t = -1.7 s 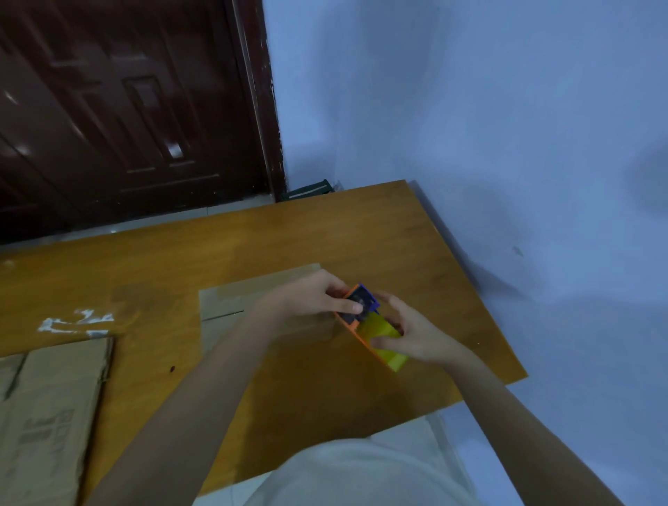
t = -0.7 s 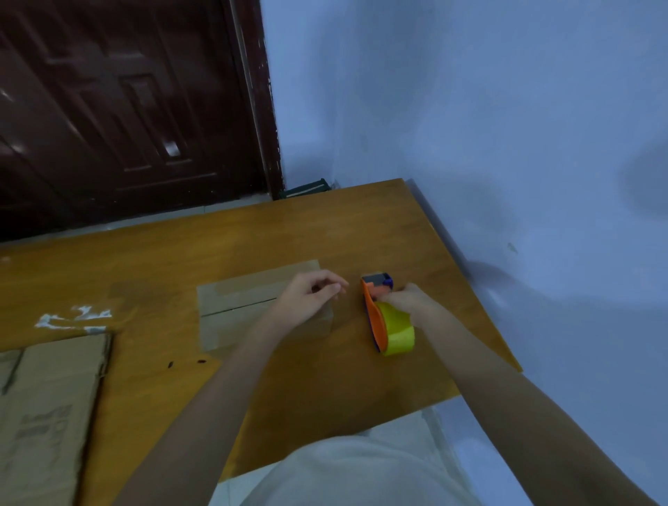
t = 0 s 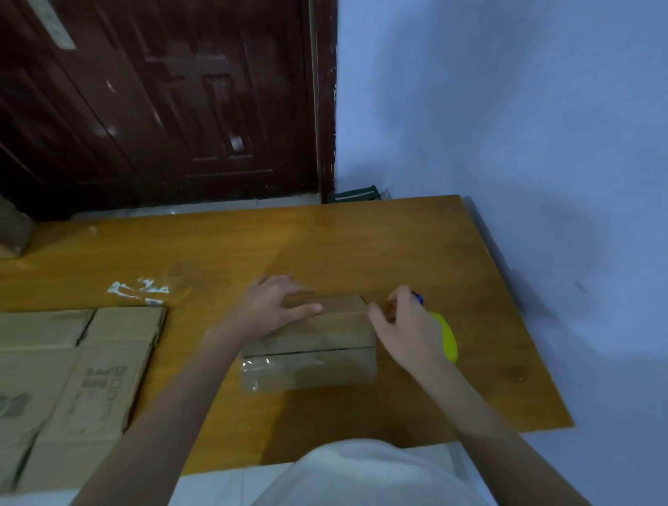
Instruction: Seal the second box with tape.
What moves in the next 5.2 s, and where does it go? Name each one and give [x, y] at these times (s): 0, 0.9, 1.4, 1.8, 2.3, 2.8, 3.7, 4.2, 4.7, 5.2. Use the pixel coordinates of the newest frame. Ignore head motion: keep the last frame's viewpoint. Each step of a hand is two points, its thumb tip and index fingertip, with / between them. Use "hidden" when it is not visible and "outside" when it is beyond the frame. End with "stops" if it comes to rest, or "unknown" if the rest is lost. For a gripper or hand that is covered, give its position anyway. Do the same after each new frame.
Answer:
small brown cardboard box: [310, 344] [324, 314] [340, 285] [340, 284] [340, 278] stops
blue and orange tape dispenser with yellow roll: [443, 334] [443, 334] [443, 334] [443, 334] [443, 334] [428, 334] [441, 300] [404, 286] [393, 284] [393, 277]
left hand: [320, 305]/[314, 289] [306, 292]/[290, 286] [333, 296]/[312, 271] [344, 328]/[337, 297] [347, 323]/[338, 296] [342, 326]/[333, 298] [350, 310]/[350, 291] [371, 296]/[373, 296] [367, 289]/[366, 304] [351, 266]/[366, 297]
right hand: [367, 306]/[388, 303] [342, 303]/[354, 290] [354, 287]/[362, 269] [354, 286]/[366, 271] [447, 373]/[452, 319] [426, 374]/[437, 324] [425, 291]/[423, 278] [426, 236]/[428, 231] [373, 272]/[405, 227] [378, 274]/[390, 247]

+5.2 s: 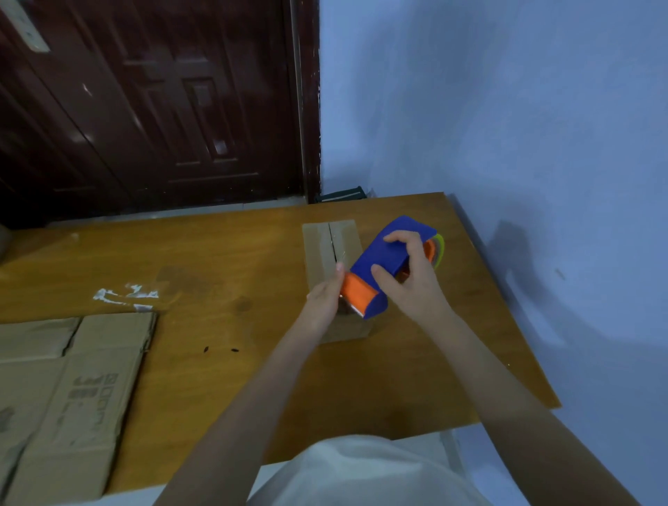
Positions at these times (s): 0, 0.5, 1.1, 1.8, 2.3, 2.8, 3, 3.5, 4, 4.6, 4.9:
blue and orange tape dispenser with yellow roll: [394, 262] [400, 254] [396, 265] [409, 263] [417, 277] [394, 280] [396, 278] stops
left hand: [346, 261]/[361, 291] [339, 260]/[360, 275] [341, 268]/[349, 280] [349, 271]/[344, 286] [321, 272]/[319, 289] [314, 275]/[315, 294] [313, 280]/[314, 296] [306, 293]/[308, 309] [312, 297]/[310, 316] [320, 300]/[327, 328] [315, 307]/[305, 295]
right hand: [372, 267]/[384, 240] [389, 252]/[414, 238] [385, 261]/[412, 250] [390, 258]/[431, 242] [389, 280]/[429, 257] [362, 289]/[394, 260] [362, 289]/[392, 258] [364, 289]/[392, 256] [359, 294]/[379, 264] [356, 295]/[369, 264] [358, 294]/[374, 270]

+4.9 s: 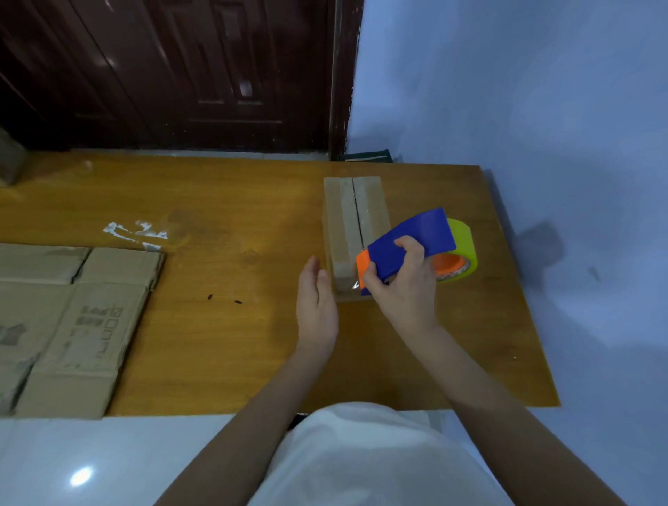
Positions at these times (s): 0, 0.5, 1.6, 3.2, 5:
blue and orange tape dispenser with yellow roll: [419, 249] [419, 247] [490, 243] [456, 290] [445, 294]
left hand: [323, 272]/[315, 258] [357, 267]/[352, 242] [335, 292]/[342, 258] [345, 287]/[353, 261] [351, 293]/[353, 259]
right hand: [370, 265]/[391, 242] [367, 254]/[396, 236] [446, 248]/[480, 228] [447, 256]/[479, 239] [445, 264]/[456, 276]

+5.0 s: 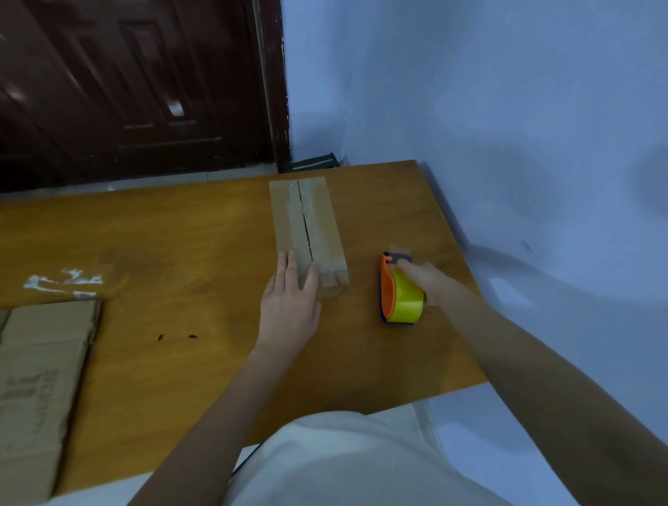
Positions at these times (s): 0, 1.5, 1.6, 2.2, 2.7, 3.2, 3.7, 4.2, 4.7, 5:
small brown cardboard box: [308, 235] [308, 235] [308, 235] [308, 235] [308, 235] [308, 235] [308, 235] [308, 235] [291, 263] [294, 263]
left hand: [307, 306]/[304, 272] [272, 304]/[262, 262] [262, 313]/[258, 272] [262, 312]/[262, 280] [271, 315]/[266, 281] [274, 316]/[262, 282] [273, 316]/[261, 282] [281, 312]/[275, 285] [290, 309]/[273, 292] [288, 308]/[273, 293]
right hand: [395, 260]/[408, 269] [344, 284]/[335, 266] [348, 294]/[339, 276] [333, 305]/[333, 286] [331, 307]/[335, 287] [331, 306]/[333, 287] [326, 308]/[334, 288] [321, 302]/[321, 283] [327, 313]/[327, 284] [305, 306]/[326, 287]

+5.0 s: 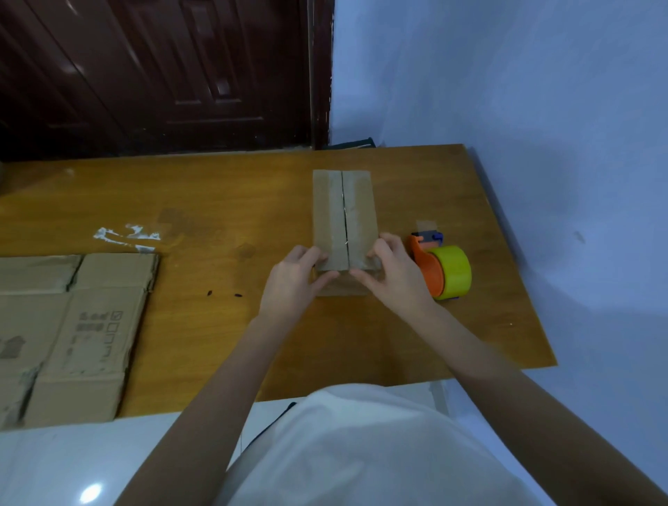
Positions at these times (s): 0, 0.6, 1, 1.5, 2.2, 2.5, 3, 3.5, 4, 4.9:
small brown cardboard box: [345, 228] [342, 228] [342, 229] [344, 228] [341, 223] [330, 224] [333, 232] [338, 218] [361, 224] [343, 225]
left hand: [334, 273]/[319, 258] [334, 280]/[318, 260] [337, 279]/[317, 265] [324, 281]/[317, 259] [312, 260]/[305, 241] [317, 260]/[300, 245] [323, 260]/[310, 268] [303, 200]/[274, 185] [353, 185]/[347, 168] [347, 177]/[336, 159]
right hand: [350, 272]/[370, 257] [376, 271]/[368, 257] [359, 275]/[368, 258] [372, 269]/[370, 259] [378, 218]/[370, 205] [340, 173]/[345, 150] [345, 189]/[357, 178] [362, 241]/[391, 188] [344, 294]/[362, 240] [353, 269]/[348, 231]

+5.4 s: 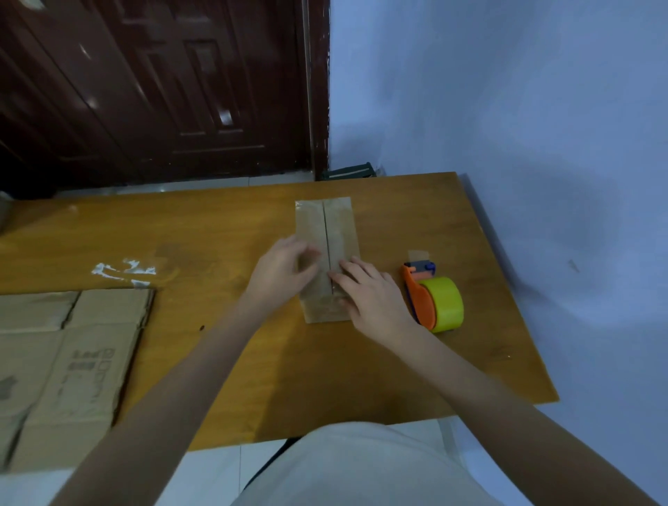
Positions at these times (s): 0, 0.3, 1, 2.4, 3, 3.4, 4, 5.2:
blue and orange tape dispenser with yellow roll: [433, 297] [433, 297] [432, 300] [417, 265] [375, 248] [372, 250] [371, 249] [388, 256]
left hand: [316, 261]/[319, 250] [315, 303]/[315, 290] [320, 298]/[319, 285] [316, 291]/[323, 282] [311, 257]/[338, 289] [321, 253]/[340, 274] [317, 251]/[335, 251] [330, 251]/[341, 263]
right hand: [341, 297]/[331, 268] [341, 299]/[332, 270] [419, 332]/[461, 294] [416, 265]/[443, 236] [399, 225]/[426, 203] [406, 235]/[416, 231] [366, 244]/[410, 218] [377, 245]/[409, 242]

